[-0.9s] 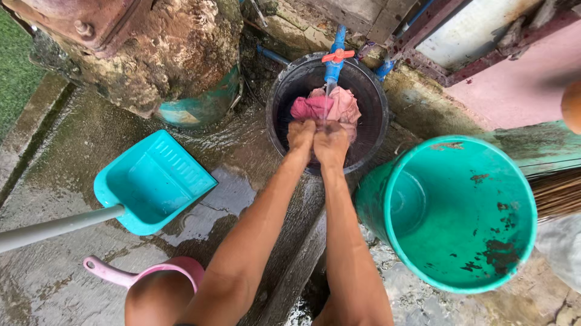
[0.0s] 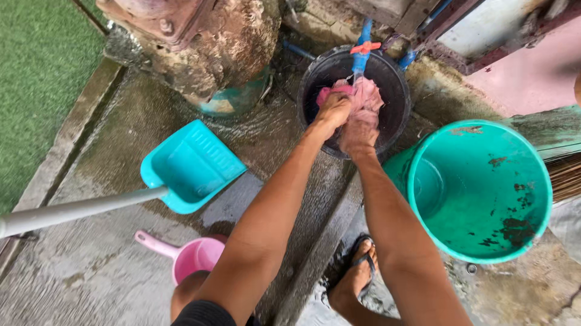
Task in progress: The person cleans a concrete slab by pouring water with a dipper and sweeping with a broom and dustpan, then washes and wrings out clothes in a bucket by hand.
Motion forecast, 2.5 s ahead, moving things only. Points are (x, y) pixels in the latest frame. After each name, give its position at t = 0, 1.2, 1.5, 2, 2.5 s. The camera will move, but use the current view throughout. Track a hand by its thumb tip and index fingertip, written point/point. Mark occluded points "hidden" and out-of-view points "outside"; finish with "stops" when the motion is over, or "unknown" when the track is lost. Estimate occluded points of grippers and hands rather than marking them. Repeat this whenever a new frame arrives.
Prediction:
light pink cloth: (361, 110) hidden outside (427, 231) (432, 64)
left hand: (342, 102)/(344, 103) outside/(294, 160) (226, 100)/(203, 64) (248, 80)/(246, 88) outside/(347, 6)

